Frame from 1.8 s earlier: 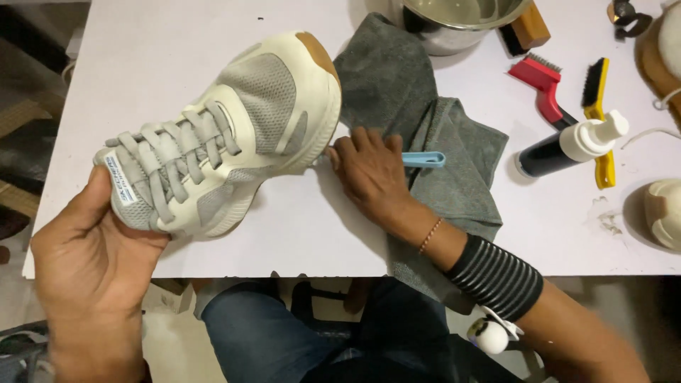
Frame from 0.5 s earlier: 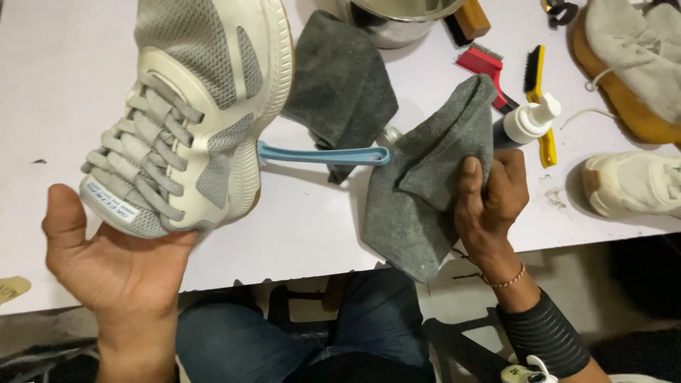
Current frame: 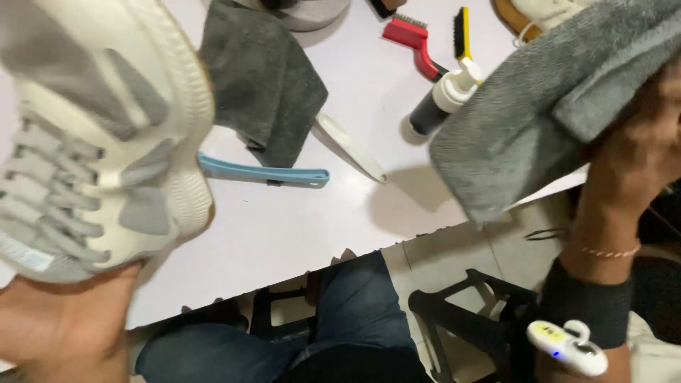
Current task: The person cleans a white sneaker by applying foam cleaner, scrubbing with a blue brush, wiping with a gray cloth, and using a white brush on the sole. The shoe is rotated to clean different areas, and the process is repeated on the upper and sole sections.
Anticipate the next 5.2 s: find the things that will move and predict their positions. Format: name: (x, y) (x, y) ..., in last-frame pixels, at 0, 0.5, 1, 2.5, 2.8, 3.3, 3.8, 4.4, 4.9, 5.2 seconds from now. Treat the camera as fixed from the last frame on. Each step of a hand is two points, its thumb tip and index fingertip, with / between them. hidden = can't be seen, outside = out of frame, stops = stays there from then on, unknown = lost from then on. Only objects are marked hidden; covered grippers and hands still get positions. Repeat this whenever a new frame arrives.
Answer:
white and gray sneaker: (106, 138) (202, 150) (213, 199) (295, 151) (130, 143) (142, 204) (145, 218) (158, 210) (189, 140) (194, 138)
folded gray cloth: (553, 112) (472, 141) stops
dark gray cloth: (261, 85) (261, 85) (216, 74) (168, 144) (194, 181) (157, 134) (100, 120) (160, 136) (170, 187) (159, 185)
left hand: (1, 221)/(57, 139) (9, 207)/(80, 160) (59, 226)/(97, 204) (95, 205)/(111, 203) (56, 195)/(75, 194) (69, 199)/(110, 197) (114, 193)/(126, 189) (139, 194)/(138, 212) (103, 192)/(103, 232) (100, 203)/(99, 239)

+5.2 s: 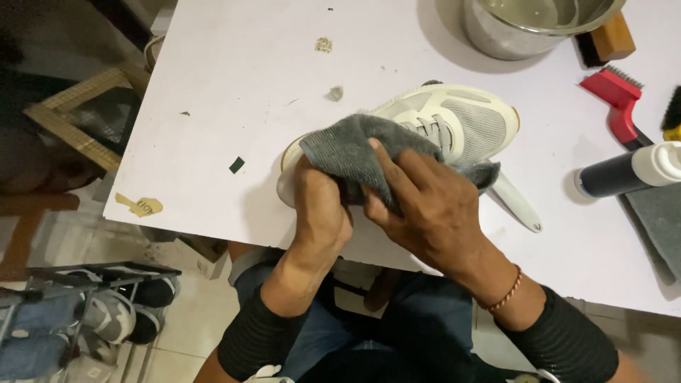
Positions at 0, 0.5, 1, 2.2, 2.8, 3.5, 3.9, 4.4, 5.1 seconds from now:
white and gray sneaker: (420, 122) (396, 144) (425, 116) (430, 129) (411, 124) (439, 127) (501, 140) (413, 124) (449, 109)
dark gray cloth: (367, 149) (467, 142) (408, 145) (407, 161) (376, 193) (409, 160) (385, 120) (370, 193) (395, 122)
left hand: (329, 146)/(322, 171) (345, 128)/(365, 131) (351, 137)/(354, 161) (338, 109)/(361, 156) (331, 102)/(359, 137) (337, 115)/(370, 148) (350, 130)/(382, 158) (303, 110)/(383, 111) (305, 106)/(369, 133)
right hand: (366, 186)/(372, 146) (463, 166)/(447, 179) (384, 179)/(374, 148) (405, 209)/(405, 170) (394, 224)/(385, 184) (415, 212)/(405, 173) (372, 141)/(372, 115) (375, 215)/(368, 201) (399, 168)/(379, 141)

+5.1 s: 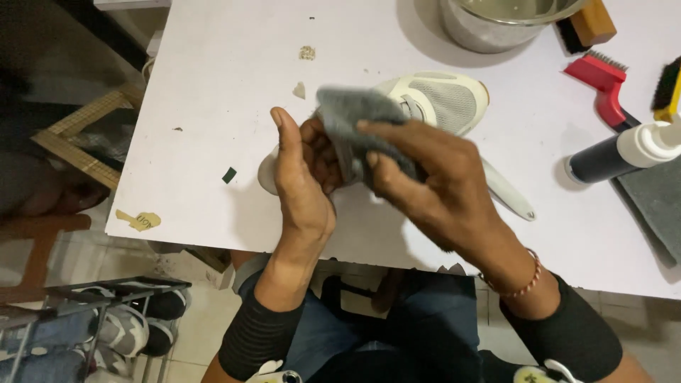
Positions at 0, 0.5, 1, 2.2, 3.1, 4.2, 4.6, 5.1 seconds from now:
white and gray sneaker: (415, 106) (400, 116) (381, 108) (335, 99) (357, 116) (335, 127) (387, 139) (427, 156)
dark gray cloth: (362, 122) (363, 145) (368, 154) (368, 186) (396, 200) (486, 199) stops
foam cleaner pump bottle: (624, 152) (624, 152) (624, 152) (624, 152) (624, 152) (624, 152) (624, 152) (640, 152)
left hand: (274, 113)/(342, 135) (279, 115)/(346, 132) (245, 113)/(320, 114) (202, 109)/(259, 121) (391, 133)/(330, 104) (307, 168)/(315, 121) (378, 205)/(374, 144) (433, 235)/(423, 154)
right hand: (367, 167)/(351, 142) (374, 185)/(359, 164) (377, 193)/(367, 160) (368, 212)/(366, 190) (387, 215)/(387, 187) (495, 169)/(559, 133) (614, 145)/outside (610, 150)/outside

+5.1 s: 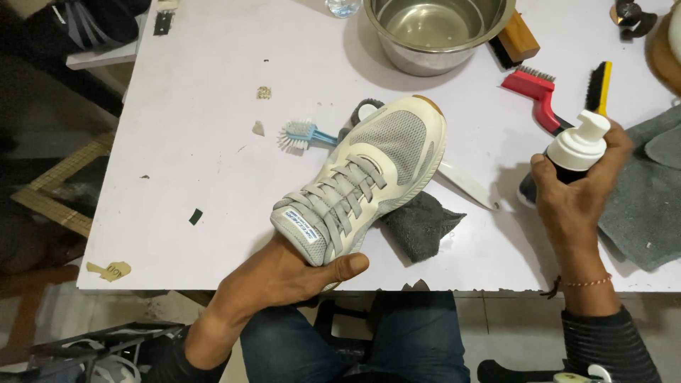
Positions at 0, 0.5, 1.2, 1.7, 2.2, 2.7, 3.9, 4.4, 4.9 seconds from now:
white and gray sneaker: (356, 186) (362, 181) (319, 168) (319, 182) (312, 188) (304, 190) (320, 182) (309, 183) (284, 207)
foam cleaner pump bottle: (566, 157) (472, 181) (394, 198) (374, 197) (361, 227) (344, 233) (321, 260) (326, 240) (492, 132)
left hand: (366, 260)/(358, 183) (383, 233)/(369, 168) (308, 171)/(320, 165) (282, 161)/(315, 161) (295, 244)/(281, 247) (257, 216)/(309, 221) (270, 213)/(259, 211) (266, 212)/(268, 230) (197, 215)/(286, 212)
right hand: (537, 158)/(595, 123) (448, 186)/(471, 142) (375, 202)/(385, 163) (354, 207)/(356, 163) (340, 239)/(344, 198) (327, 248)/(322, 207) (306, 284)/(300, 254) (314, 264)/(306, 223) (465, 123)/(505, 79)

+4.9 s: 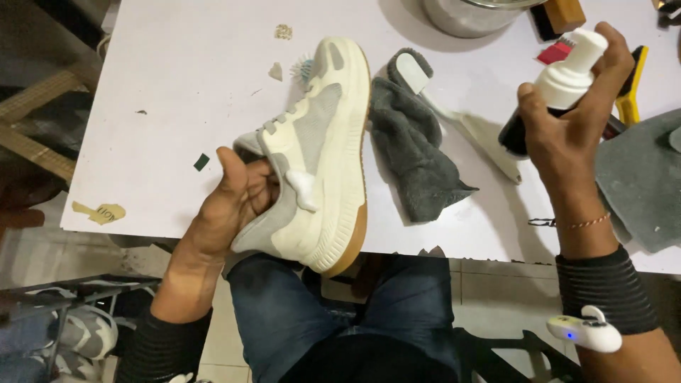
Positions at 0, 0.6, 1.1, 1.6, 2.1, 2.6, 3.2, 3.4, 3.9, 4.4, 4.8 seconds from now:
white and gray sneaker: (314, 154) (354, 125) (359, 118) (333, 105) (333, 97) (327, 86) (338, 92) (330, 83) (328, 76) (330, 73) (341, 70)
foam cleaner pump bottle: (553, 93) (551, 112) stops
white brush with gray pad: (460, 119) (460, 119) (460, 119) (443, 119) (470, 125) (399, 191) (478, 64) (399, 161) (396, 152) (402, 172) (411, 163)
left hand: (223, 151)/(311, 162) (260, 136)/(336, 121) (286, 129)/(340, 107) (285, 125)/(328, 106) (315, 137)/(296, 181) (317, 135)/(304, 176) (312, 123)/(296, 169) (319, 130)/(309, 173) (322, 127)/(308, 173) (324, 122)/(313, 168) (337, 120)/(320, 166)
right hand: (523, 81)/(585, 32) (522, 105)/(569, 78) (475, 159)/(477, 132) (454, 150)/(463, 131) (485, 182)/(474, 144) (421, 239)/(408, 201) (493, 132)/(473, 88) (426, 204)/(405, 167) (420, 207)/(403, 168) (428, 224)/(408, 185) (433, 213)/(416, 171)

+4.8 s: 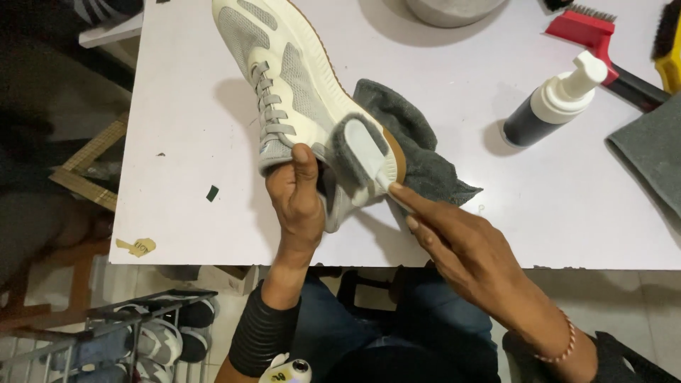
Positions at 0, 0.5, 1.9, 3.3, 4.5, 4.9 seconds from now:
white and gray sneaker: (301, 101) (301, 106) (318, 87) (302, 93) (292, 83) (278, 81)
white brush with gray pad: (385, 183) (402, 198) (380, 189) (354, 177) (338, 189) (338, 203)
left hand: (302, 151)/(299, 194) (315, 170)/(314, 208) (243, 114)/(284, 73) (222, 144)/(261, 91) (217, 146)/(254, 97) (203, 145)/(247, 90)
right hand: (416, 231)/(396, 189) (424, 228)/(406, 194) (391, 224)/(379, 180) (370, 213)/(352, 171) (369, 223)/(342, 177) (367, 236)/(337, 188)

